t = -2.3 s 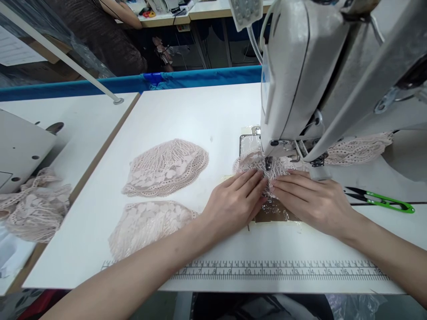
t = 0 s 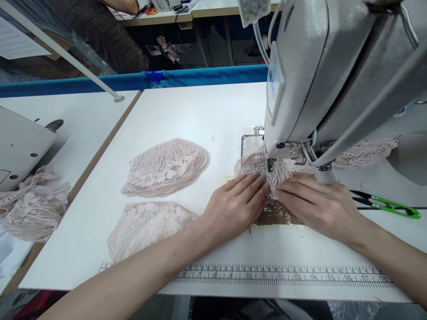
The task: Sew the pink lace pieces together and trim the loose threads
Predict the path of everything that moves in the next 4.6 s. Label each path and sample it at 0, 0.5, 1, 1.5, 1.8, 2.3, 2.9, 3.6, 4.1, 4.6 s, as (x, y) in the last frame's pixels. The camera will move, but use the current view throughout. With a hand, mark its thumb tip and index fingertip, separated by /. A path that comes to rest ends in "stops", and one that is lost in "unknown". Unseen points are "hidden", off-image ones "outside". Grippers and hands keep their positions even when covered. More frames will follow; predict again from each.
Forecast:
pink lace piece: (268, 172) (268, 170) (268, 166) (265, 162) (263, 159) (262, 156) (264, 155) (287, 238) (300, 257) (302, 284)
left hand: (267, 201)/(270, 186) (268, 199)/(270, 181) (268, 204)/(272, 187) (271, 201)/(269, 180) (271, 199)/(269, 175) (271, 197)/(267, 172) (269, 196)/(267, 173) (122, 95)/(161, 154) (180, 236)/(163, 237) unknown
right hand: (290, 195)/(280, 195) (290, 192)/(279, 192) (282, 196)/(278, 189) (281, 191)/(275, 181) (280, 190)/(274, 177) (281, 188)/(274, 176) (288, 181)/(281, 167) (310, 269)/(299, 269) (312, 319)/(288, 310) outside

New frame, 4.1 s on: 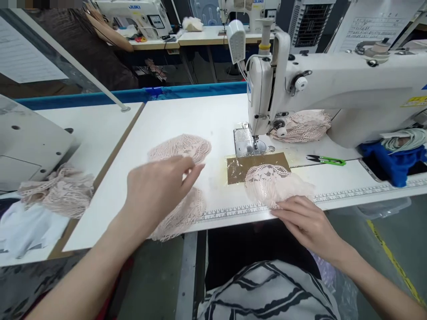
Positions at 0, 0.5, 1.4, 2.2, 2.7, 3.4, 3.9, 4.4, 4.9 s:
pink lace piece: (275, 187) (277, 200) (288, 243) (292, 235) (293, 238) stops
right hand: (286, 218)/(271, 213) (288, 241)/(272, 237) (308, 218)/(301, 205) (308, 204)/(303, 196) stops

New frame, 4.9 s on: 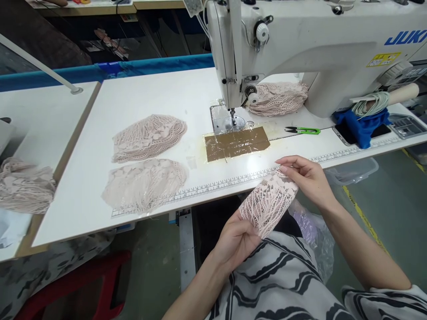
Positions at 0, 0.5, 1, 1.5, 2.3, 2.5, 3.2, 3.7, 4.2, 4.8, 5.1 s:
pink lace piece: (268, 203) (269, 202) (268, 199) (269, 200) (268, 201) (268, 201) (265, 200) (260, 200) stops
left hand: (260, 236)/(259, 186) (259, 229)/(259, 185) (262, 202)/(266, 184) (261, 200)/(264, 186) (260, 200)/(264, 186) (258, 199)/(263, 186) (253, 197)/(260, 187) (243, 193)/(255, 185) (237, 191)/(250, 186) stops

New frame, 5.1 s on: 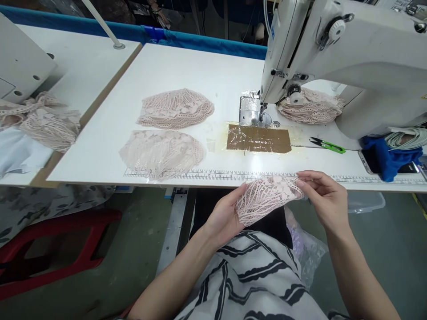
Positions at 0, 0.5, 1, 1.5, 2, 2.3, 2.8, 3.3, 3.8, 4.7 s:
green thread snips: (328, 146) (328, 146) (328, 146) (327, 147) (335, 141) (313, 185) (296, 199) stops
right hand: (298, 183)/(299, 177) (298, 183)/(298, 176) (324, 167)/(321, 158) (338, 160)/(333, 149) (341, 150)/(335, 136) (318, 193)/(303, 170) (296, 208)/(292, 183) stops

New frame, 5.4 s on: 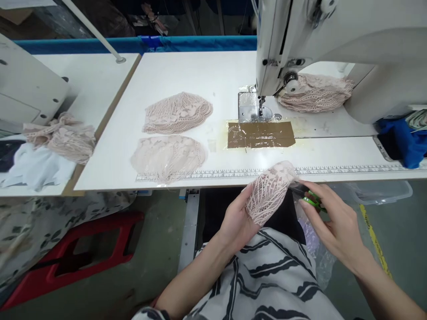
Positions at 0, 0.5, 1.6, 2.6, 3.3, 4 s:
green thread snips: (308, 197) (277, 234) (278, 219) (276, 220) (278, 220) (286, 216)
left hand: (254, 184)/(271, 177) (261, 184)/(281, 185) (259, 183)/(281, 178) (256, 183)/(280, 179) (258, 183)/(281, 181) (269, 197)/(276, 194)
right hand: (306, 203)/(298, 184) (273, 229)/(261, 219) (278, 222)/(272, 206) (277, 221)/(270, 205) (276, 222)/(271, 206) (283, 217)/(279, 201)

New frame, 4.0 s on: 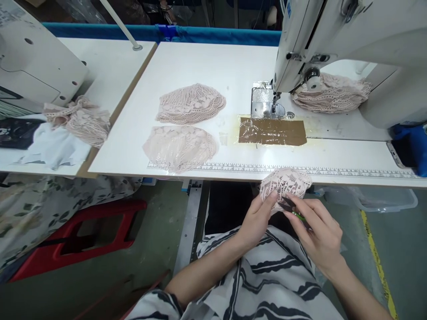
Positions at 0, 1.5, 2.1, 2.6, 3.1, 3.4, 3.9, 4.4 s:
pink lace piece: (284, 187) (259, 225) (264, 224) (264, 224) (266, 207) (260, 212) (258, 213) (263, 213)
green thread snips: (296, 212) (293, 206) (295, 207) (295, 207) (305, 207) (287, 206) (290, 204) (288, 201)
left hand: (280, 192)/(285, 190) (273, 190)/(272, 200) (274, 192)/(275, 199) (274, 192)/(275, 199) (278, 204)/(284, 208) (269, 199)/(275, 203) (264, 199)/(261, 205) (271, 202)/(268, 211)
right hand: (290, 213)/(291, 196) (287, 207)/(283, 189) (288, 208)/(286, 188) (288, 208)/(285, 188) (287, 202)/(278, 190) (271, 207)/(265, 203) (271, 205)/(271, 208) (270, 196)/(275, 204)

